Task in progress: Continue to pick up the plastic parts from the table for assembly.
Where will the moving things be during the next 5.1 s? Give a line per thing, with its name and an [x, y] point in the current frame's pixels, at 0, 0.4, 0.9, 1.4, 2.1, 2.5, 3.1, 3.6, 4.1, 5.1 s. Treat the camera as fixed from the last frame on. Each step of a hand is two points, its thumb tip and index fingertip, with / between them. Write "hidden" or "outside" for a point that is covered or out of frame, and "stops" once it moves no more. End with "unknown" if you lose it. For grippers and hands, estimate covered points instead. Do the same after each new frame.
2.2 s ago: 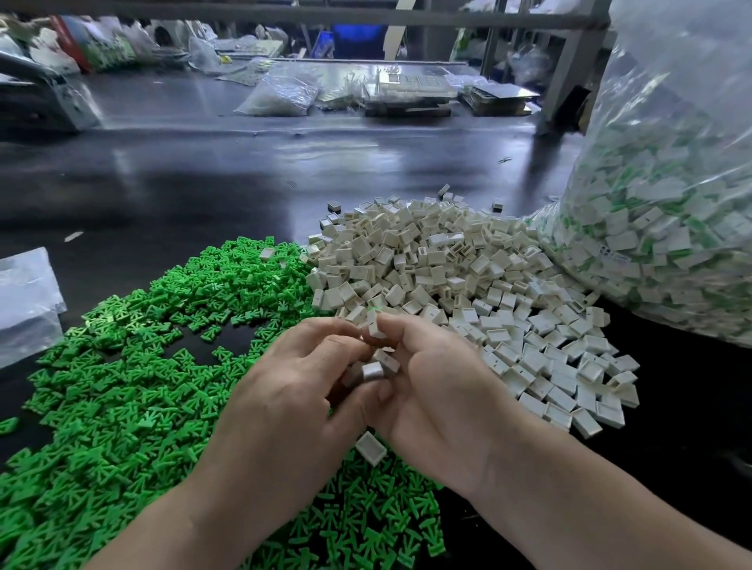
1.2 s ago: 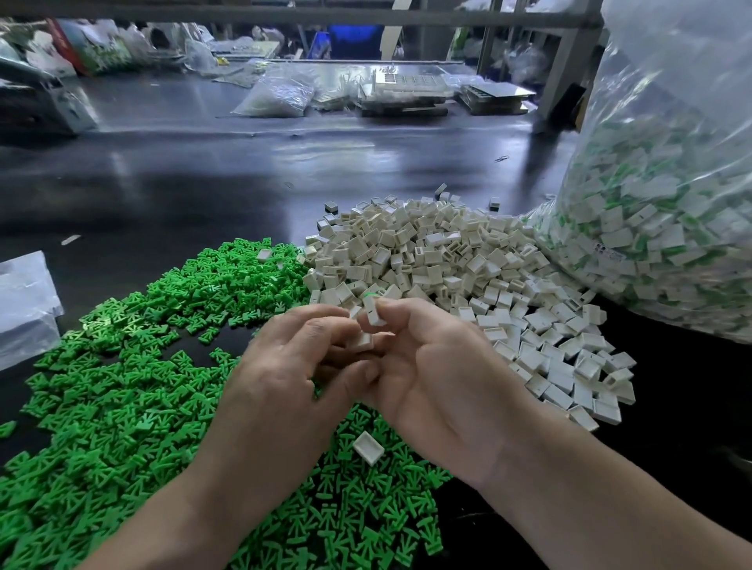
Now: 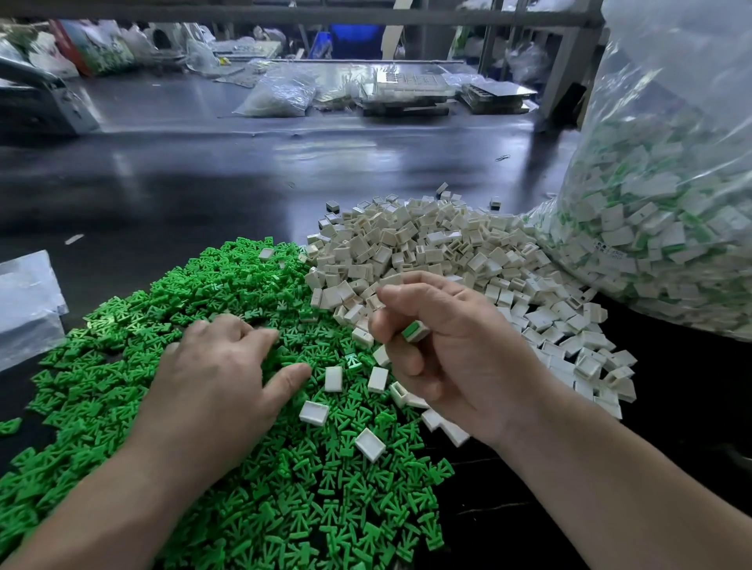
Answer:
white housing with green insert: [415, 331] [412, 330] [409, 333] [389, 357] hidden hidden hidden hidden hidden [419, 336]
white plastic housing: [383, 290] [380, 291] [381, 310] [358, 333] [339, 336] [336, 334] [335, 347] hidden hidden [409, 312]
green plastic clip: hidden hidden hidden hidden [330, 336] [331, 332] [323, 348] hidden hidden [402, 300]
left hand: [310, 357]/[281, 328] [310, 352]/[305, 358] [324, 363]/[313, 355] [322, 332]/[321, 331] [319, 335]/[327, 331] [333, 333]/[329, 336] [321, 331]/[356, 325] [327, 342]/[358, 324] [333, 366]/[346, 338] [308, 349]/[304, 338]
right hand: [375, 297]/[383, 298] [380, 307]/[376, 296] [377, 300]/[367, 297] [356, 325]/[356, 333] [338, 335]/[335, 340] [337, 331]/[331, 341] [338, 342]/[333, 369] [336, 337]/[325, 368] [328, 345]/[345, 373] [398, 305]/[401, 294]

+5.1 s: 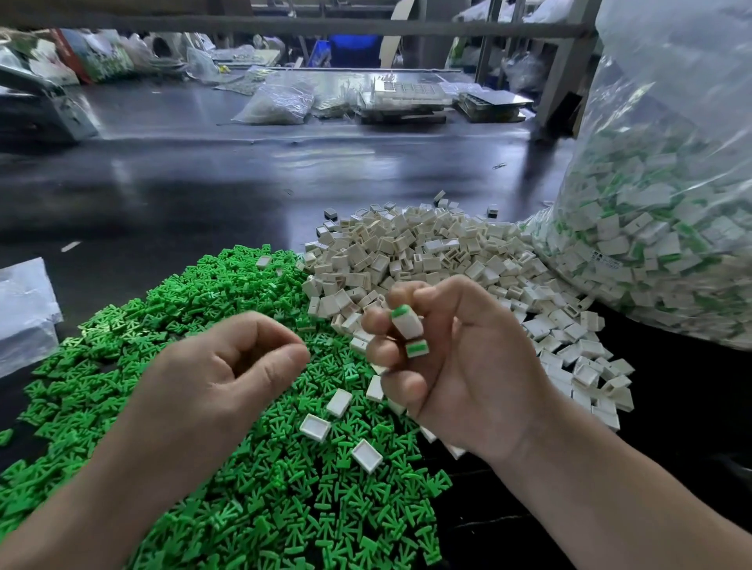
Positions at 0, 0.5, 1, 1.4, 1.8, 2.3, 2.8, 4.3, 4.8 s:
white plastic housing: [315, 428] [312, 387] [349, 358] [381, 332] [368, 327] [346, 349] [337, 346] hidden hidden
left hand: [306, 361]/[302, 348] [337, 398]/[328, 372] [351, 383]/[356, 344] [331, 379]/[302, 349] [321, 370]/[314, 371] [317, 350]/[321, 343] [316, 349]/[328, 351] [261, 309]/[338, 355] [262, 314]/[330, 373]
right hand: [396, 316]/[400, 305] [349, 334]/[359, 346] [327, 354]/[346, 390] [382, 339]/[359, 329] [361, 330]/[361, 324] [347, 346]/[345, 351] [342, 339]/[346, 362] [253, 431]/[244, 451] [253, 427]/[245, 443]

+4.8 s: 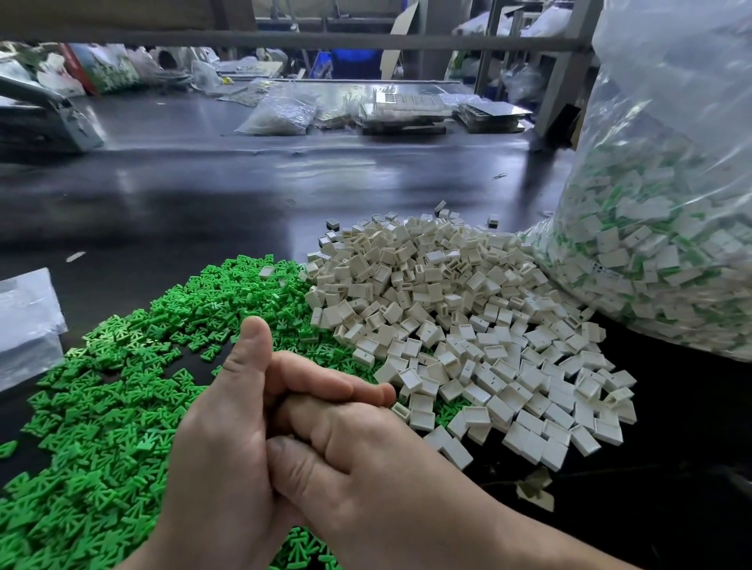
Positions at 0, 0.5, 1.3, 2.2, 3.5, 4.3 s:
white plastic housing: hidden [306, 390] [344, 362] hidden hidden hidden
white plastic housing: [346, 410] [346, 410] [346, 410] [339, 396] [386, 332] [341, 352]
green plastic clip: hidden [298, 391] [331, 361] hidden hidden hidden
left hand: [266, 327]/[332, 385] [297, 328]/[332, 357] [332, 368]/[329, 357] [357, 402]/[344, 401] [357, 393]/[344, 398] [313, 351]/[320, 353]
right hand: [256, 440]/[248, 456] [302, 381]/[305, 408] [342, 359]/[348, 382] [358, 336]/[372, 351] [376, 327]/[377, 337] [341, 351]/[348, 369]

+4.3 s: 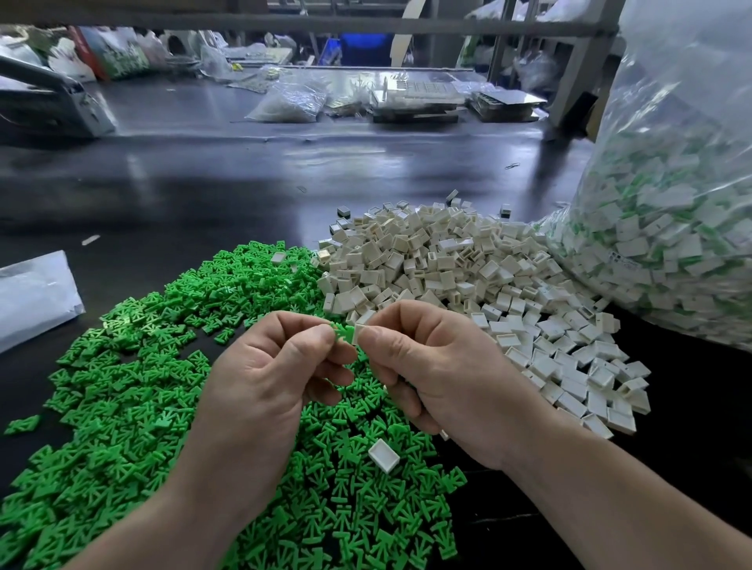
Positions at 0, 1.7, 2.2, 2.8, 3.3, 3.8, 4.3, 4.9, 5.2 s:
white plastic housing: [358, 335] hidden [367, 347] [447, 326] hidden hidden hidden hidden hidden
white plastic housing: [383, 456] [383, 456] [383, 456] [383, 456] [383, 436] [357, 351] [413, 314] [389, 330] [387, 334]
green plastic clip: [343, 334] hidden [356, 345] [445, 332] hidden hidden hidden hidden hidden
right hand: [358, 334]/[365, 352] [293, 411]/[272, 433] [363, 338]/[368, 357] [433, 278]/[431, 304] [412, 289]/[416, 301] [347, 344]/[352, 366] [406, 315]/[407, 321] [394, 338]/[360, 314] [384, 332]/[376, 326]

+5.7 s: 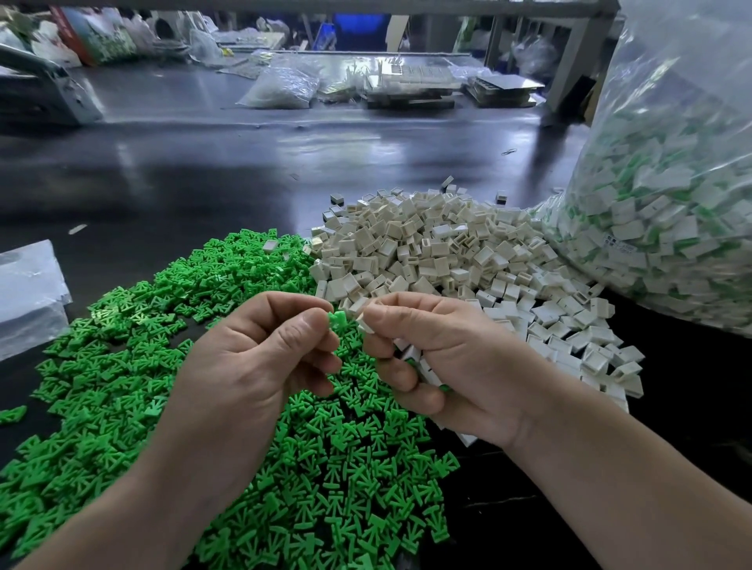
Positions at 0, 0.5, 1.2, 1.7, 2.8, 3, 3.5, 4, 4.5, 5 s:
white plastic housing: [365, 321] [360, 308] [351, 324] [343, 325] hidden hidden [385, 319] hidden hidden hidden
white plastic housing: hidden hidden hidden hidden hidden hidden hidden [378, 316] [370, 322] [356, 329]
green plastic clip: [336, 320] [342, 322] [337, 327] [331, 327] hidden hidden [368, 316] hidden hidden hidden
left hand: [321, 326]/[331, 319] [324, 327]/[336, 327] [335, 324]/[342, 330] [330, 329]/[365, 306] [335, 347]/[342, 329] [329, 332]/[348, 312] [325, 335]/[326, 321] [371, 374]/[387, 328] [364, 356]/[372, 334] [363, 337]/[352, 320]
right hand: [357, 321]/[363, 325] [357, 315]/[352, 331] [354, 311]/[361, 352] [348, 316]/[355, 361] [330, 325]/[351, 366] [331, 317]/[348, 360] [375, 315]/[379, 333] [385, 295]/[380, 294] [371, 313]/[376, 320] [353, 329]/[361, 337]

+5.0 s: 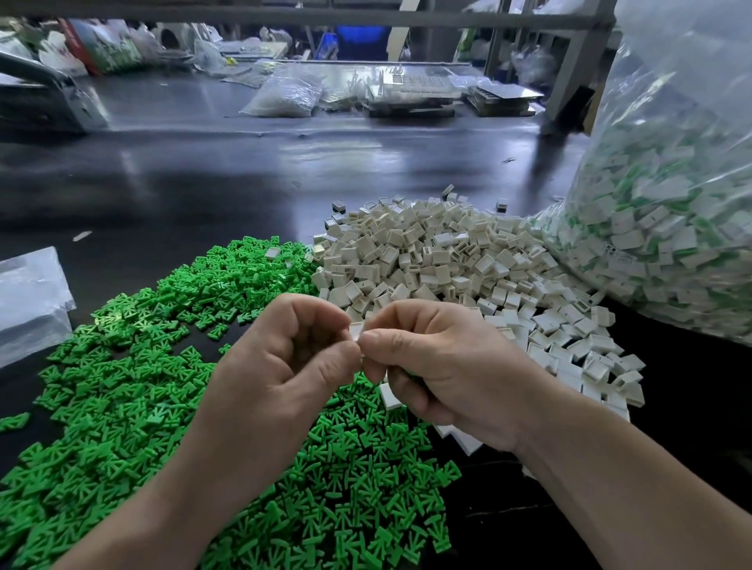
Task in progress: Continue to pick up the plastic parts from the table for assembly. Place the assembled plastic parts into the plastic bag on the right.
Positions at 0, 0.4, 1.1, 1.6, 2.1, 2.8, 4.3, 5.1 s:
white plastic housing: [358, 338] [377, 333] [375, 325] [353, 351] [353, 345] [350, 341] hidden hidden
left hand: [365, 346]/[354, 329] [343, 367]/[323, 346] [337, 349]/[349, 323] [329, 329]/[326, 318] [341, 349]/[345, 340] [337, 340]/[376, 321] [337, 338]/[364, 323] [348, 348]/[371, 347]
right hand: [355, 338]/[363, 346] [379, 331]/[364, 325] [369, 350]/[389, 326] [342, 356]/[360, 390] [343, 351]/[340, 354] [352, 339]/[360, 360] [344, 338]/[347, 374] unknown

